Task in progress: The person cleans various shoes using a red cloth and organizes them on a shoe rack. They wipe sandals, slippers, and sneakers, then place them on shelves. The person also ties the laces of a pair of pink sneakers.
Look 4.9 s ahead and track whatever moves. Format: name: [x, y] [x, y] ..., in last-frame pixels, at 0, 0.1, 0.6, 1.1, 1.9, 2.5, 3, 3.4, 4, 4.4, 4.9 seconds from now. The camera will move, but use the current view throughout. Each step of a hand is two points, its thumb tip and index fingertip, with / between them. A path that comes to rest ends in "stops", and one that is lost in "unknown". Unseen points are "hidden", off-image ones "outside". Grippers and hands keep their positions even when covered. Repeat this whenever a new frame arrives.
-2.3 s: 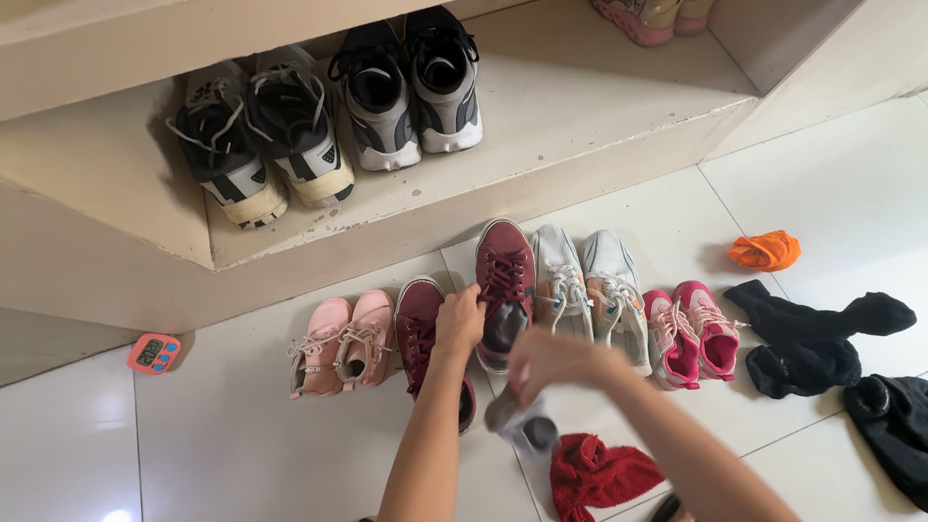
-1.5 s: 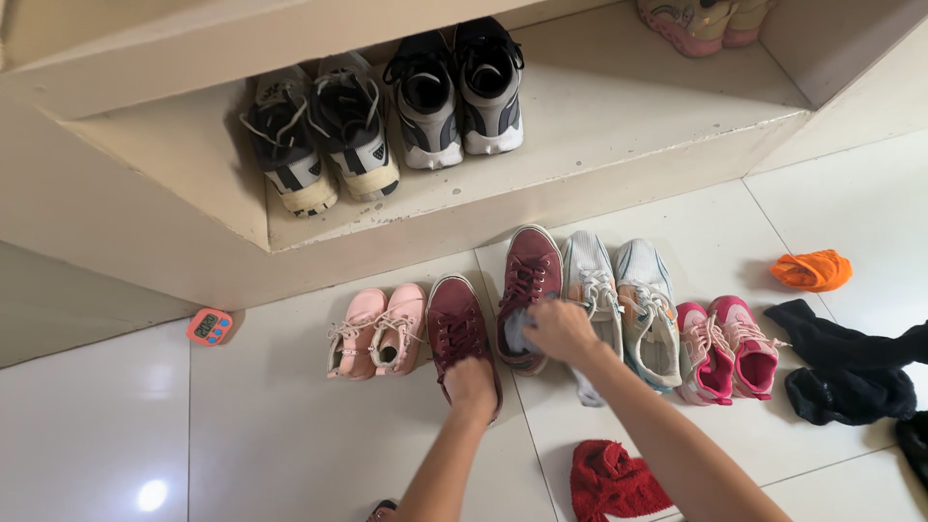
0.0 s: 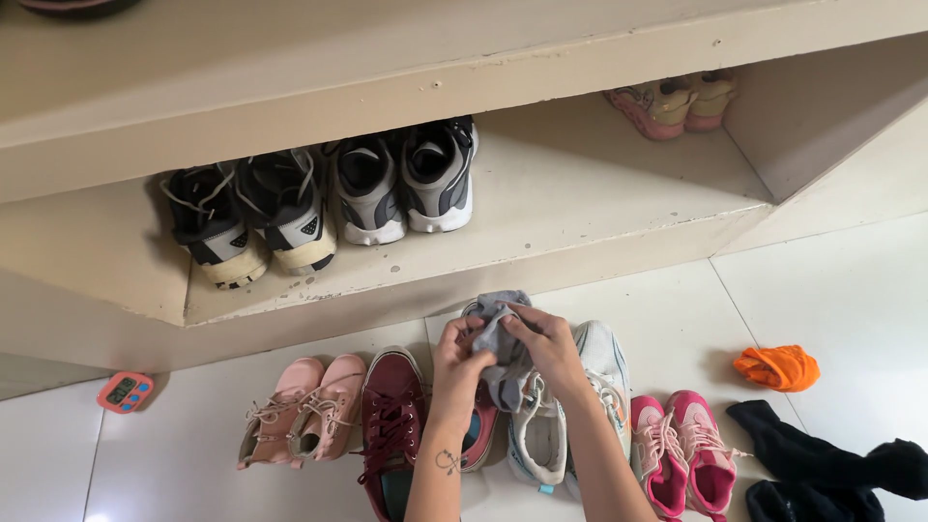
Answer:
light pink child's boot: [332, 407] [332, 407] [332, 407] [332, 407] [332, 407] [332, 407] [332, 407] [332, 407] [343, 407] [357, 388] [431, 375]
maroon sneaker: [392, 428] [392, 428] [392, 428] [406, 446] [388, 456] [419, 463] [414, 465] [394, 477] [336, 503] stops
maroon sneaker: [480, 423] [480, 423] [480, 423] [480, 423] [480, 423] [493, 482] [501, 467] [501, 467] [501, 467] [502, 451] [447, 511]
white sneaker with teal and orange trim: [538, 421] [538, 421] [538, 421] [538, 421] [534, 416] [571, 409] stops
white sneaker with teal and orange trim: [606, 384] [606, 384] [606, 384] [606, 384] [614, 418] [643, 420] stops
hot pink child's sneaker: [658, 455] [658, 455] [658, 455] [658, 455] [658, 455] [694, 496] [692, 488] stops
hot pink child's sneaker: [703, 451] [703, 451] [703, 451] [703, 451] [703, 451] [744, 496] stops
grey ankle sock: [502, 345] [506, 347] [711, 337] [832, 376] stops
grey ankle sock: [502, 345] [505, 347] [712, 333] [790, 377] stops
grey ankle sock: [502, 345] [506, 347] [712, 333] stops
left hand: [495, 355]/[484, 326] [495, 359]/[487, 327] [424, 338]/[421, 330] [403, 457]/[400, 427] [413, 441]/[411, 433] [453, 446]/[448, 428] [441, 434]/[438, 419] [452, 435]/[450, 417] [342, 446]/[323, 427] [340, 417]/[328, 401] [424, 416]/[414, 390]
right hand: [509, 318]/[503, 307] [516, 321]/[508, 312] [764, 314]/[757, 310] [564, 375]/[553, 346] [513, 453]/[539, 422] [570, 433]/[576, 403] [471, 433]/[458, 414] [461, 430]/[463, 419] [449, 424]/[447, 401] [473, 440]/[473, 413] [475, 379]/[469, 412]

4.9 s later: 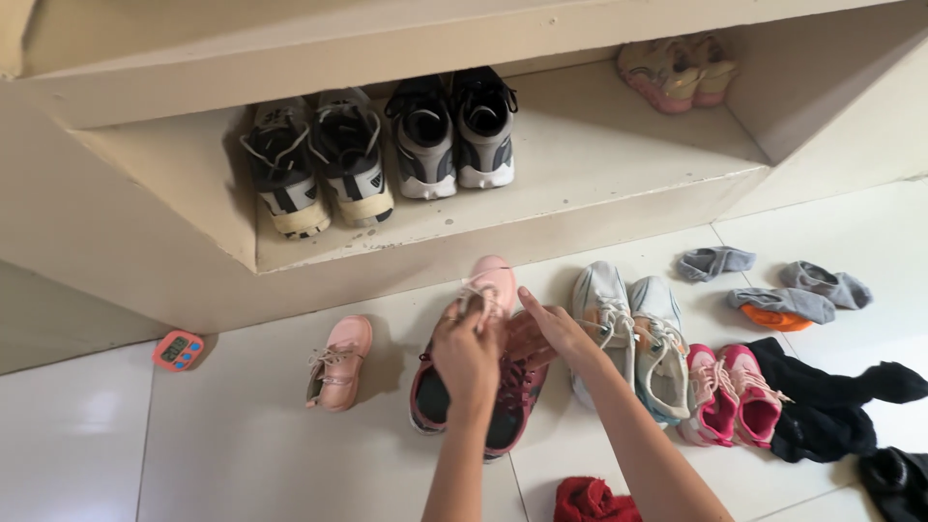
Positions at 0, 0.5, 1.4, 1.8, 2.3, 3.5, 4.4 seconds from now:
light pink child's boot: [486, 294] [503, 346] [498, 345] [498, 340] [550, 354] [519, 321] [509, 301]
left hand: [489, 319]/[480, 298] [494, 337]/[483, 354] [456, 321]/[456, 325] [515, 356]/[478, 321] [433, 345]/[413, 315] [530, 332]/[507, 306] [494, 275]/[498, 286]
right hand: [524, 298]/[516, 331] [519, 350]/[525, 364] [552, 309]/[551, 310] [512, 343]/[519, 321] [582, 351]/[573, 327] [520, 302]/[517, 312] [523, 294]/[526, 278]

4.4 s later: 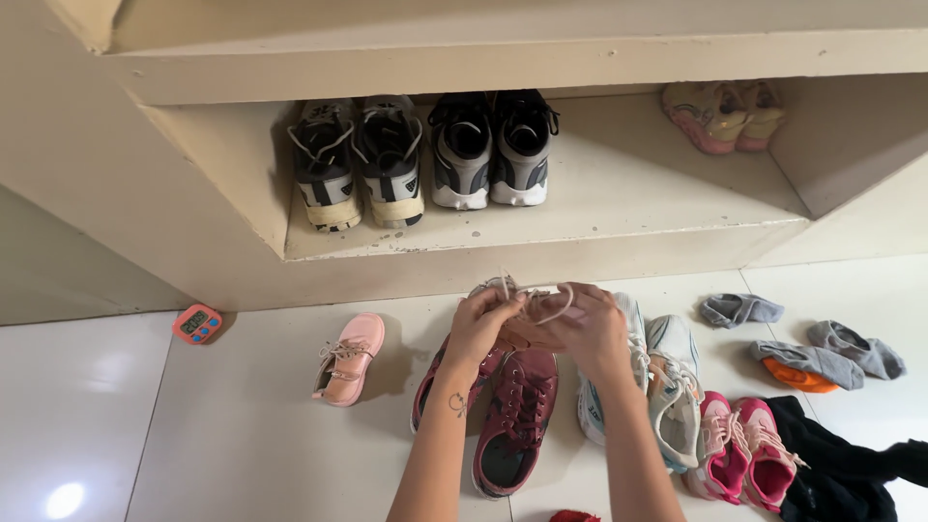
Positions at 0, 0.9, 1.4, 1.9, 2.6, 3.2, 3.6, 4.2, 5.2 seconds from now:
light pink child's boot: [531, 322] [516, 388] [511, 381] [512, 378] [509, 383] [516, 376] [524, 377] [516, 344] [516, 335]
left hand: [520, 294]/[523, 305] [512, 366]/[505, 333] [486, 320]/[488, 306] [506, 356]/[479, 341] [528, 366]/[520, 369] [510, 336]/[498, 340] [532, 353]/[518, 366] [508, 295]/[496, 310] [508, 257]/[518, 257]
right hand: [546, 317]/[551, 301] [540, 346]/[540, 342] [531, 356]/[534, 348] [560, 335]/[546, 338] [523, 393]/[531, 369] [537, 343]/[532, 351] [599, 312]/[585, 319] [637, 294]/[620, 299] [635, 275]/[619, 272]

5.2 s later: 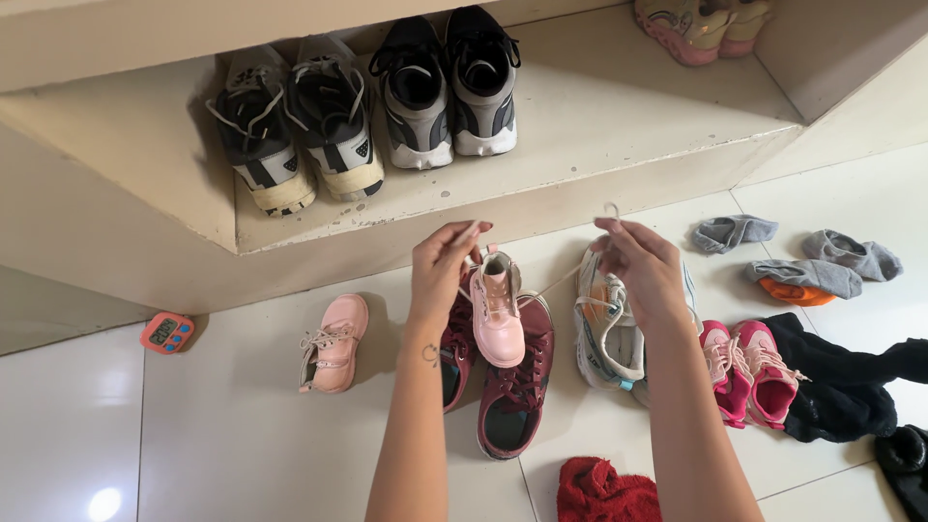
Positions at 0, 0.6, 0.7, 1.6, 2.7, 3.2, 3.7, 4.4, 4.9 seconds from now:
light pink child's boot: [496, 312] [474, 318] [471, 324] [498, 325] [485, 352] [447, 333] [444, 356] [477, 353] [473, 355]
left hand: [475, 228]/[487, 226] [488, 209]/[501, 213] [475, 213]/[489, 217] [480, 280]/[476, 282] [421, 278]/[426, 279] [414, 236]/[433, 233] [401, 240]/[421, 237] [476, 350]/[464, 351] [450, 341]/[453, 336]
right hand: [618, 228]/[600, 226] [586, 208]/[563, 212] [588, 208]/[563, 214] [531, 286]/[527, 280] [543, 300]/[531, 291] [583, 204]/[569, 203] [585, 223]/[572, 227] [567, 242]/[560, 219] [478, 342]/[480, 334]

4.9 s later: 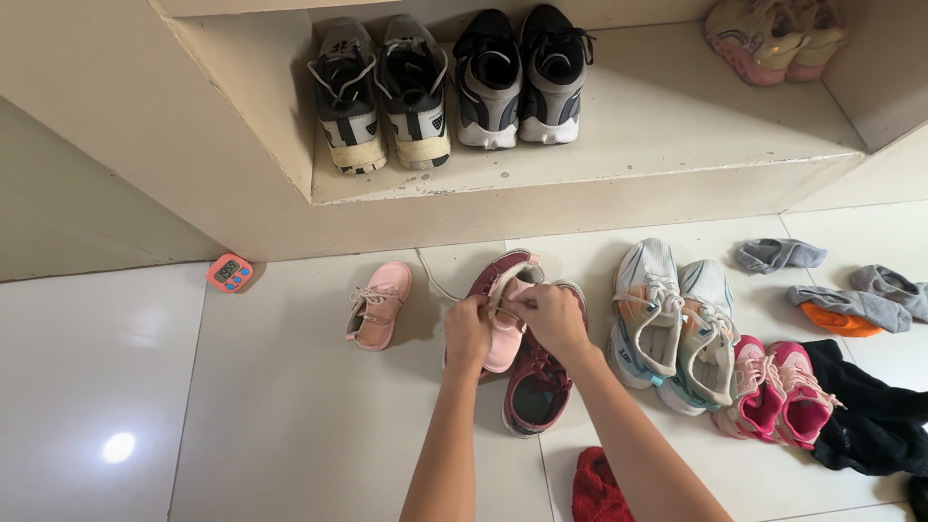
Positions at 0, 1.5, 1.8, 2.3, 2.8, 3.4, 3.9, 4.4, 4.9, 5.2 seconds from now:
light pink child's boot: [506, 319] [509, 320] [512, 321] [511, 320] [508, 322] [510, 329] [516, 322] [517, 320] [522, 306] [520, 305]
left hand: [486, 304]/[488, 301] [494, 291]/[496, 285] [500, 312]/[504, 309] [387, 233]/[390, 234] [362, 244]/[365, 244] [399, 256]/[382, 237] [540, 240]/[561, 232] [544, 248]/[548, 249] [528, 295]/[526, 297] [533, 302]/[535, 298]
right hand: [513, 306]/[514, 300] [520, 312]/[531, 313] [520, 308]/[520, 309] [549, 311]/[551, 311] [527, 307]/[526, 295] [489, 306]/[497, 316] [580, 222]/[571, 221] [554, 243]/[552, 230] [552, 308]/[543, 303] [553, 303]/[546, 304]

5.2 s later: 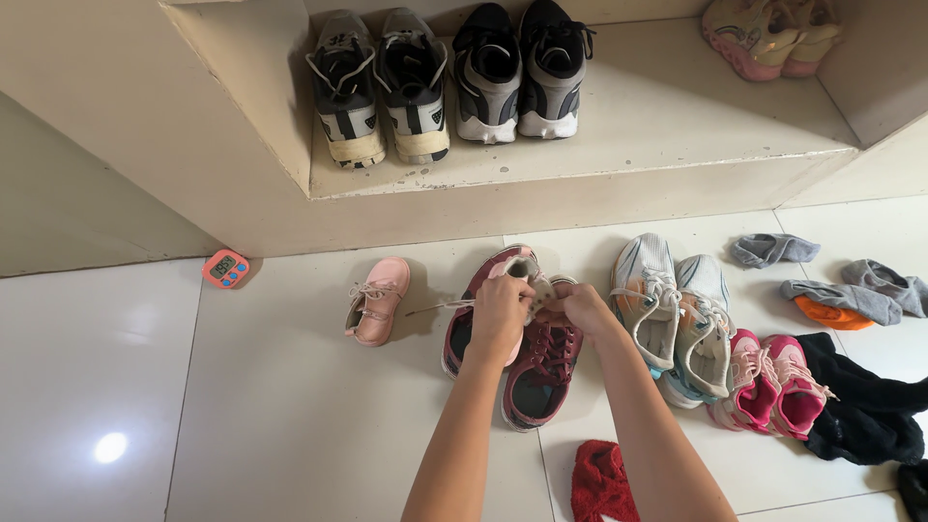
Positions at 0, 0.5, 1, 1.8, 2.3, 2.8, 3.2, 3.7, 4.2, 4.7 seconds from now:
light pink child's boot: [515, 300] [509, 294] [503, 310] [505, 305] [524, 307] [527, 309] [526, 313] [515, 320] [505, 307] [514, 320]
left hand: [529, 297]/[530, 293] [516, 306]/[524, 295] [472, 300]/[485, 269] [471, 288]/[464, 308] [486, 287]/[479, 302] [498, 235]/[484, 249] [535, 208]/[517, 236] [531, 218]/[532, 205] [513, 196]/[517, 182] [511, 268]/[479, 245]
right hand: [548, 299]/[541, 300] [542, 304]/[537, 305] [535, 309]/[535, 307] [685, 245]/[666, 252] [678, 209]/[661, 227] [587, 220]/[583, 226] [578, 221]/[600, 221] [577, 231]/[572, 214] [601, 223]/[605, 203] [569, 247]/[567, 232]

